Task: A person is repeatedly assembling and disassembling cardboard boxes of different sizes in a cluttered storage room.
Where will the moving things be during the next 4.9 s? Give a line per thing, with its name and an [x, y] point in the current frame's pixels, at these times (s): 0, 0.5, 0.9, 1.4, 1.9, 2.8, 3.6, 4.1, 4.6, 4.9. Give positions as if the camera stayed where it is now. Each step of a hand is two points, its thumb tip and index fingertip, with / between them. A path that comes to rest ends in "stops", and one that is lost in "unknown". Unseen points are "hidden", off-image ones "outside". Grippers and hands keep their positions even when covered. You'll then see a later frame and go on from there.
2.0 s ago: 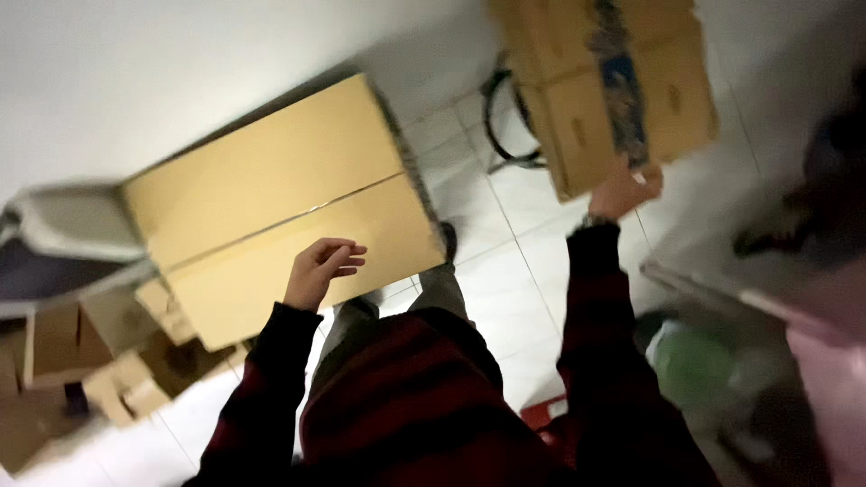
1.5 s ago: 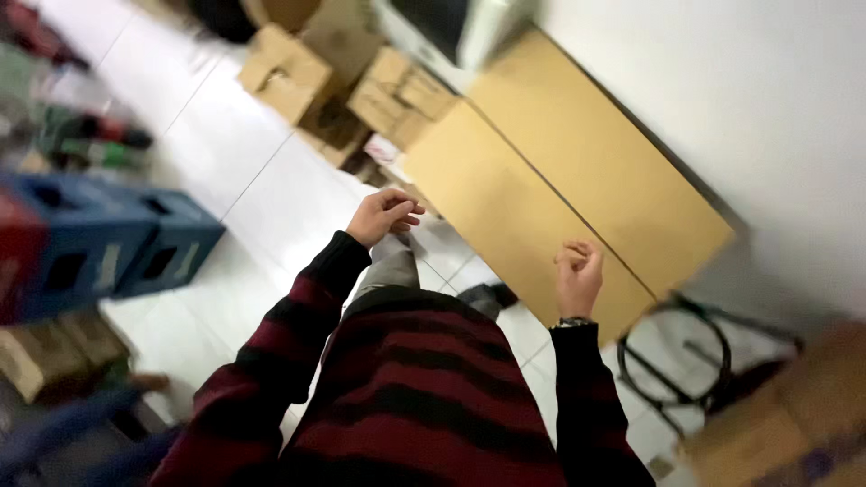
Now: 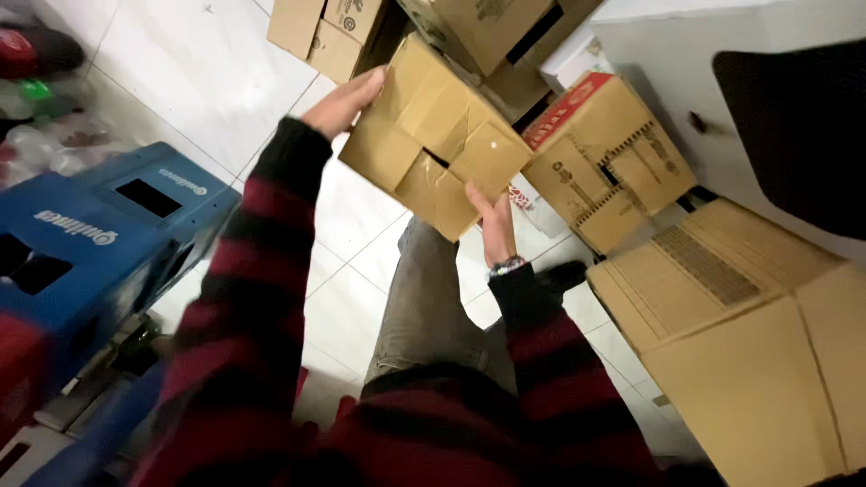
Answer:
Lysoform cardboard box: [436, 139] outside outside outside outside outside outside outside outside outside
left hand: [379, 75]/[391, 76] outside/[633, 452] outside outside outside outside outside [727, 397]/[739, 359] [661, 371]/[664, 363] outside
right hand: [471, 190]/[483, 173] outside outside outside outside outside outside outside outside outside

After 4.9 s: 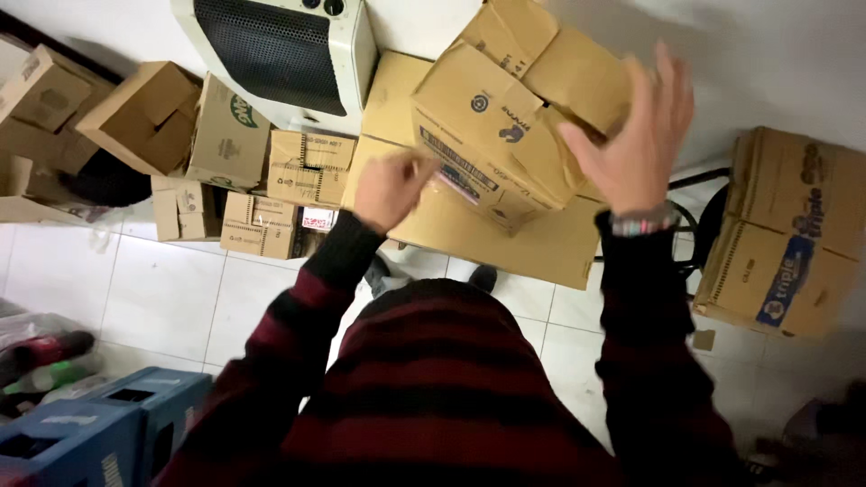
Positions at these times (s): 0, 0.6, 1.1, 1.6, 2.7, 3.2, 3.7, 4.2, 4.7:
Lysoform cardboard box: [521, 119] [519, 121] [508, 122] [506, 125] [515, 122] [530, 152] [569, 158] [486, 100] [537, 145]
left hand: [441, 178]/[432, 190] [525, 107]/[464, 46] [479, 75]/[447, 109] [457, 118]/[420, 160] [372, 145]/[369, 123] [387, 174]/[420, 131] [461, 300]/[458, 192] [366, 214]/[351, 212] [375, 271]/[399, 222]
right hand: [571, 112]/[635, 58] [568, 87]/[580, 74] [565, 71]/[560, 72] [555, 76]/[554, 66] [629, 37]/outside [675, 52]/[662, 43] [832, 92]/[790, 87] [672, 193]/[729, 198] [572, 236]/[596, 215]

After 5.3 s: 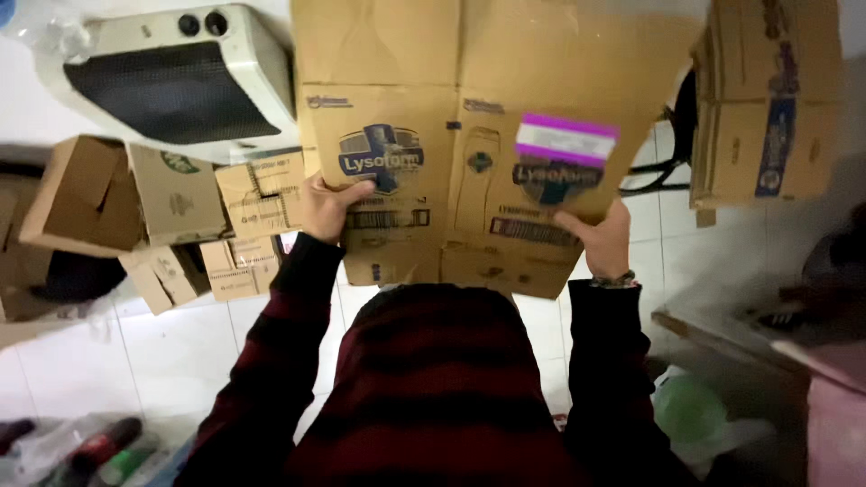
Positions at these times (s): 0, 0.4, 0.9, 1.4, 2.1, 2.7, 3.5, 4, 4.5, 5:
Lysoform cardboard box: [474, 135] [548, 154] [775, 114] [771, 105] [749, 111] stops
small cardboard box with red Triple label: [260, 193] [260, 193] [260, 193] [260, 193] [260, 193] [260, 193] [275, 192] [161, 245] [427, 151] [423, 151]
left hand: [389, 192]/[373, 171] [462, 165]/[437, 151] [664, 147]/[648, 130] [692, 129]/[658, 128] [431, 241]/[421, 248] [270, 276]/[274, 282] [265, 220]/[259, 221] [153, 295]/[138, 286] [392, 188]/[366, 181] [417, 164]/[345, 130]
right hand: [558, 208]/[582, 179] [610, 239]/[645, 236] [851, 165]/outside [849, 137]/outside [625, 156]/[624, 130] [355, 270]/[359, 251] [308, 205]/[342, 201] [263, 280]/[269, 243] [490, 184]/[505, 158] [441, 160]/[429, 97]

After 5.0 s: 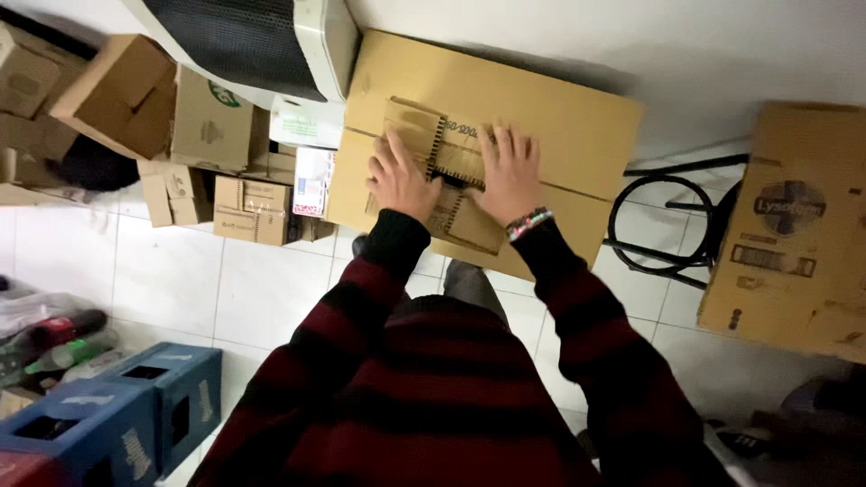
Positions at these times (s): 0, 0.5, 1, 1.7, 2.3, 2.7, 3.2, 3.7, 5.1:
small cardboard box with red Triple label: [453, 176] [455, 174] [443, 169] [472, 161] [463, 173] [453, 194] [455, 192] [495, 182] [419, 231]
left hand: [446, 181]/[387, 127] [448, 167]/[382, 117] [367, 148]/[362, 150] [375, 159]/[366, 122] [358, 171]/[370, 175] [374, 160]/[365, 160] [470, 163]/[420, 98] [444, 161]/[429, 104] [394, 234]/[398, 224]
right hand: [469, 187]/[479, 124] [484, 158]/[487, 120] [508, 108]/[560, 82] [568, 214]/[560, 217] [545, 224]/[568, 190] [562, 254]/[535, 222] [446, 256]/[464, 180] [478, 239]/[471, 219] [508, 290]/[520, 221]

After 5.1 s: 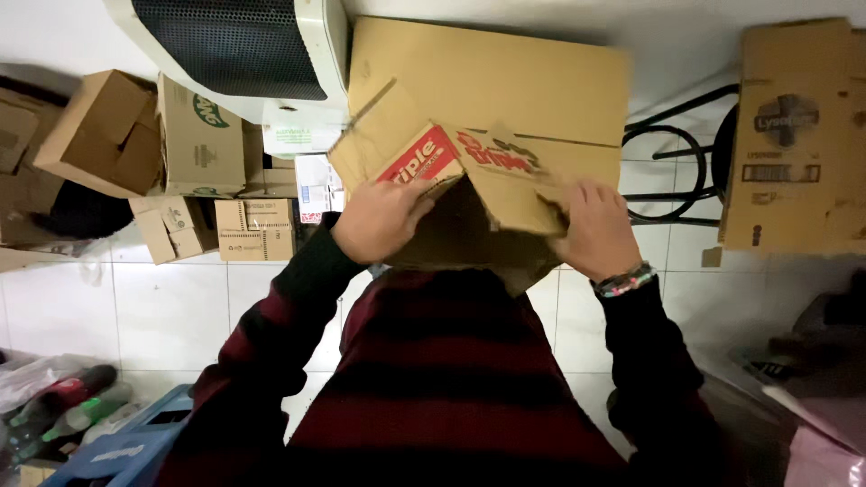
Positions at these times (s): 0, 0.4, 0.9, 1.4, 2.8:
small cardboard box with red Triple label: [460, 189] [487, 153] [464, 121] [430, 156] [808, 189]
left hand: [430, 202]/[429, 194] [417, 199]/[429, 192] [397, 201]/[402, 189] [390, 187]/[375, 165] [619, 207]/[613, 202]
right hand: [546, 239]/[547, 170] [607, 181]/[617, 188] [554, 198]/[569, 187] [515, 164]/[557, 164] [793, 260]/[788, 257]

